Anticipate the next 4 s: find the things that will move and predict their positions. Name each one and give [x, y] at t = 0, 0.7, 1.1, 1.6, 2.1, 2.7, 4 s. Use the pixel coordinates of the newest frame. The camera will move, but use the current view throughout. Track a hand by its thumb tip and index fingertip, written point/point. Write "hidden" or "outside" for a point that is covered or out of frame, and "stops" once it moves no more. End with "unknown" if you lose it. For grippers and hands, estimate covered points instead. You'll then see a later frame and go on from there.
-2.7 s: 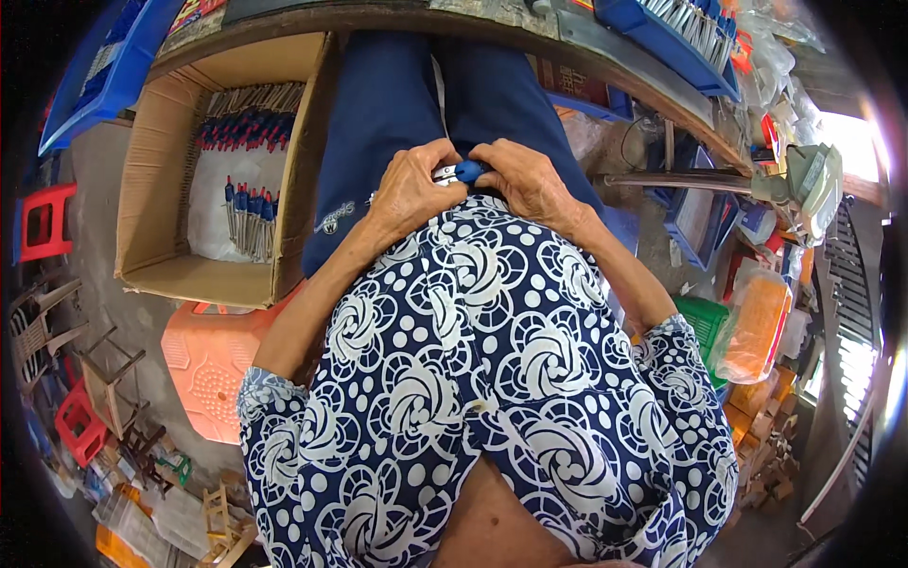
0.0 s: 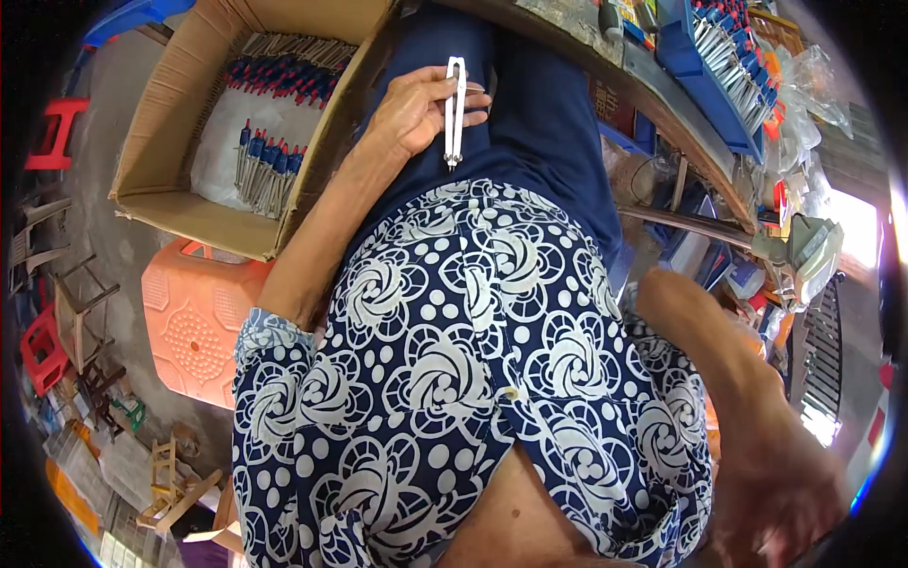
metal compass leg with cross screw: [450, 114] [452, 108] [459, 111] [460, 111] [475, 99] [480, 109] [491, 119]
metal compass leg: [460, 114] [462, 108] [467, 110] [469, 111] [481, 99] [489, 110] [500, 121]
left hand: [455, 78]/[465, 74] [452, 73]/[464, 67] [459, 78]/[466, 70] [464, 81]/[468, 71] [454, 71]/[472, 55] [475, 85]/[475, 70] [497, 115]/[501, 83]

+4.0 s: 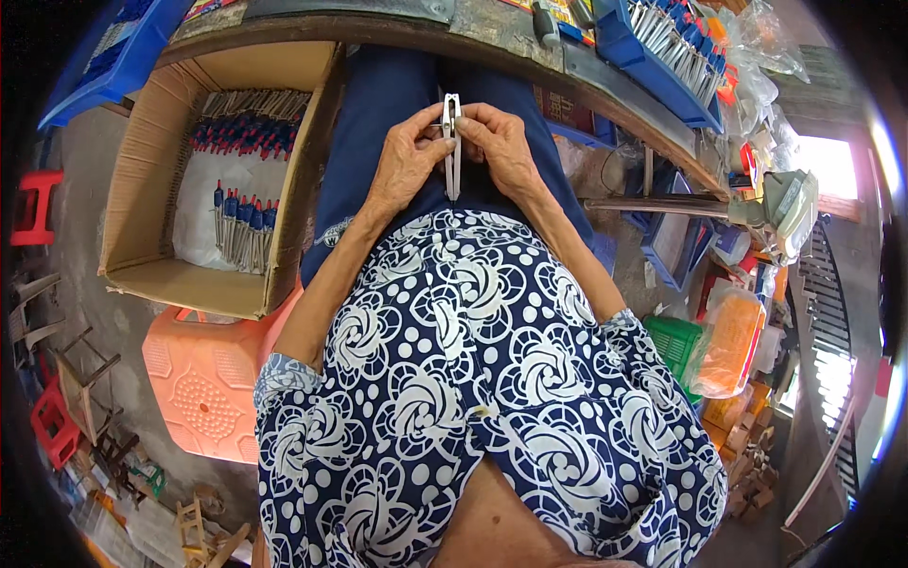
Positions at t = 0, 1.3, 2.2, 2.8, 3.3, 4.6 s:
metal compass leg with cross screw: [448, 148] [443, 143] [423, 131] [431, 95] [463, 68] [420, 78]
metal compass leg: [457, 148] [466, 143] [483, 104] [461, 55] [465, 27] [443, 42]
left hand: [453, 143]/[453, 110] [444, 122]/[446, 107] [422, 102]/[426, 93] [466, 64]/[463, 71] [478, 31]/[472, 41] [446, 46]/[455, 57]
right hand: [458, 121]/[450, 119] [466, 116]/[458, 111] [501, 70]/[484, 64] [490, 30]/[470, 19] [487, 16]/[478, 10] [500, 7]/[494, 3]

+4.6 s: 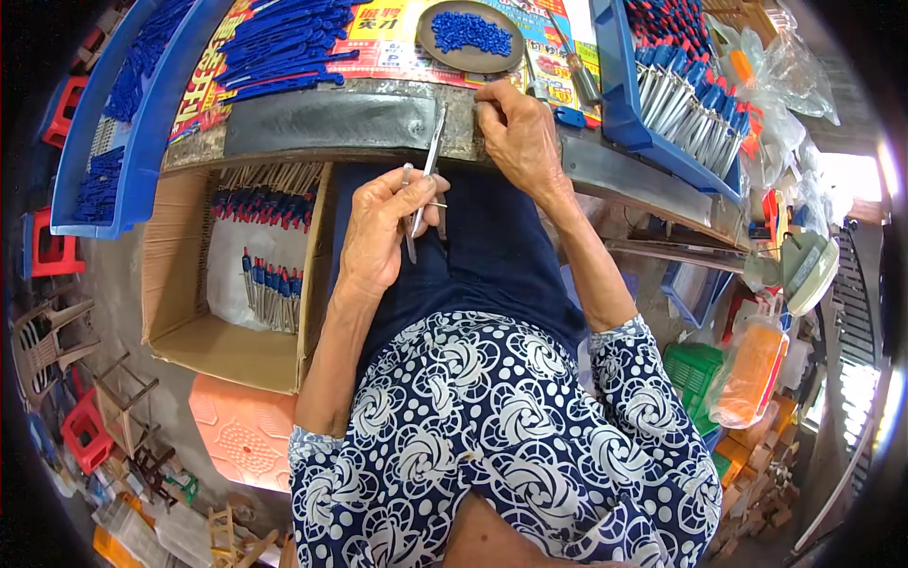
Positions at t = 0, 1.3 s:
metal compass leg: [427, 170] outside
left hand: [428, 179]/[442, 183] [403, 191]/[411, 167]
right hand: [489, 102]/[484, 95] outside

